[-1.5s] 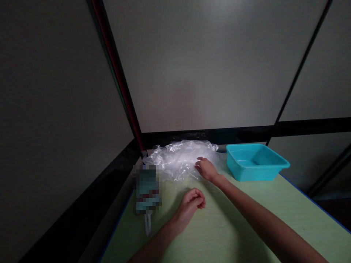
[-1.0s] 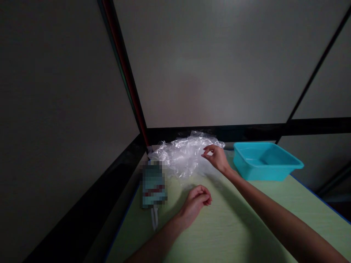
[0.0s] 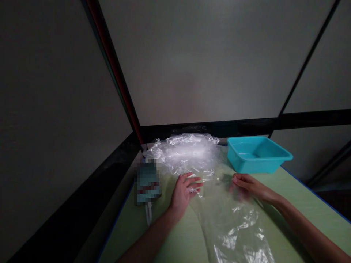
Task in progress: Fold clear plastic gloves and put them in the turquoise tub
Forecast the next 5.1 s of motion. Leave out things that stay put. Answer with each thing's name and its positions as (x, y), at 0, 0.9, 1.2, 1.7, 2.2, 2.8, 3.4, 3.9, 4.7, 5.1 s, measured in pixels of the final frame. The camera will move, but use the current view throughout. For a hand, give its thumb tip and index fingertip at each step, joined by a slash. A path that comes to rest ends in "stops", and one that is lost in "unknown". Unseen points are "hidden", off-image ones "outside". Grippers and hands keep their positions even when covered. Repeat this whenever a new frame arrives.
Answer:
clear plastic glove: (230, 219) (236, 221) (236, 222) (235, 217) (236, 218) (223, 212) (240, 228) (239, 230) (239, 232) (233, 232)
left hand: (185, 174)/(193, 175) (240, 259)/(228, 210) (235, 261)/(226, 209) (243, 260)/(255, 246) outside (201, 186)/(196, 175) outside/(236, 226) (233, 256)/(227, 218) (244, 218)/(232, 190) (215, 211)/(212, 189)
right hand: (232, 179)/(235, 187) (215, 224)/(205, 196) (228, 186)/(223, 170) (237, 181)/(230, 179) (237, 176)/(231, 177) (242, 164)/(233, 169) (244, 168)/(238, 167) (234, 172)/(230, 174) (235, 203)/(225, 183) unknown

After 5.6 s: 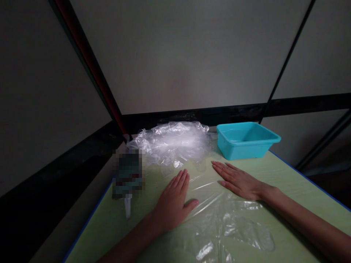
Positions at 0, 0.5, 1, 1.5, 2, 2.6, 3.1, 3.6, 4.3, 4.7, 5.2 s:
clear plastic glove: (214, 213) (211, 208) (209, 210) (211, 212) (216, 212) (218, 212) (215, 209) (215, 205) (214, 207) (214, 207) (210, 206)
left hand: (197, 202)/(191, 176) (194, 199)/(186, 174) (195, 199)/(186, 174) (195, 200)/(185, 174) (252, 219)/(233, 181) (215, 207)/(208, 180) (205, 206)/(197, 178) (207, 204)/(197, 177) unknown
right hand: (221, 184)/(212, 166) (220, 179)/(211, 162) (231, 209)/(222, 177) unknown

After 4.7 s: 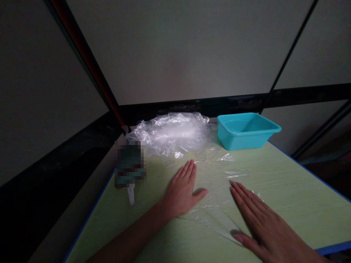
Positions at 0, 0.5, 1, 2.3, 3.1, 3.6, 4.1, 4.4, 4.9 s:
clear plastic glove: (214, 194) (210, 193) (213, 195) (213, 196) (211, 184) (212, 180) (210, 179) (209, 180) (206, 181)
left hand: (207, 192)/(197, 166) (193, 186)/(187, 163) (236, 203)/(225, 176) (190, 198)/(190, 193) (189, 187)/(190, 187) (212, 240)/(218, 194) (228, 242)/(219, 193) (220, 244)/(217, 198) (184, 235)/(186, 198)
right hand: (237, 234)/(234, 192) (238, 232)/(234, 192) (237, 234)/(232, 195) (262, 253)/(237, 242) (231, 182)/(221, 162) (224, 222)/(208, 183) stops

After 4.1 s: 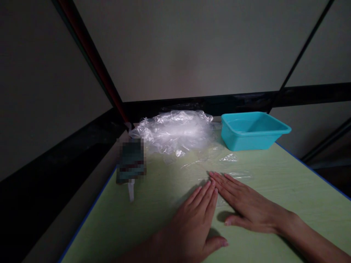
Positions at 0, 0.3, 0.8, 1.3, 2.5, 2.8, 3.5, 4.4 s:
clear plastic glove: (211, 180) (209, 181) (206, 181) (204, 184) (211, 191) (212, 191) (215, 193) (218, 199)
left hand: (226, 246)/(220, 194) (219, 247)/(217, 199) (182, 234)/(185, 197) (173, 227)/(171, 194) (170, 230)/(181, 212) (168, 228)/(178, 217) (162, 225)/(172, 209) (201, 187)/(208, 176)

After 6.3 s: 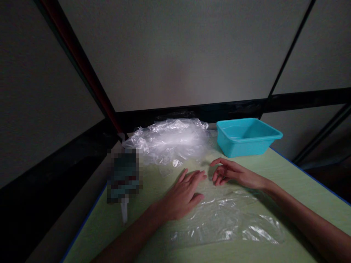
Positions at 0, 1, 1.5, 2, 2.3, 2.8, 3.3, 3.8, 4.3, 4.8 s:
clear plastic glove: (220, 212) (220, 212) (220, 211) (221, 210) (223, 215) (229, 219) (230, 224) (222, 219) stops
left hand: (203, 197)/(210, 177) (202, 195)/(210, 178) (202, 195)/(210, 174) (204, 202)/(215, 186) (209, 210)/(220, 197) (223, 239)/(233, 236) (215, 218)/(225, 217) (191, 174)/(195, 174) (208, 198)/(215, 190) (203, 196)/(210, 191)
right hand: (219, 170)/(211, 167) (223, 167)/(222, 171) (224, 162)/(223, 167) (229, 176)/(225, 180) (228, 181)/(220, 180) (224, 192)/(207, 182) (220, 183)/(207, 181) (223, 162)/(219, 163) (218, 167)/(216, 172) (219, 164)/(217, 169)

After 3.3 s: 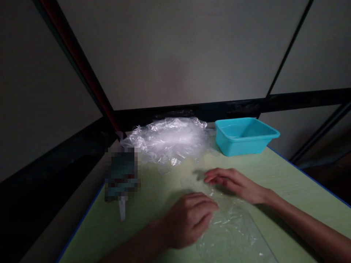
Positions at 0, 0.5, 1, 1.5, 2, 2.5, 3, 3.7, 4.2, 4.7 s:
clear plastic glove: (228, 221) (220, 217) (220, 217) (220, 216) (220, 216) (223, 215) (223, 215) (222, 217) (224, 221) (226, 224)
left hand: (213, 215)/(223, 215) (190, 172)/(193, 172) (206, 196)/(213, 189) (201, 194)/(209, 190) (200, 180)/(209, 178) (225, 233)/(236, 216) outside (206, 194)/(219, 197) (196, 185)/(212, 187) (200, 192)/(217, 194)
right hand: (218, 182)/(205, 179) (221, 161)/(217, 162) (216, 166)/(215, 170) (217, 163)/(215, 167) (221, 159)/(224, 179) (229, 149)/(231, 167) (226, 149)/(227, 163) (237, 166)/(248, 197) (255, 177)/(249, 195) (253, 203)/(244, 200)

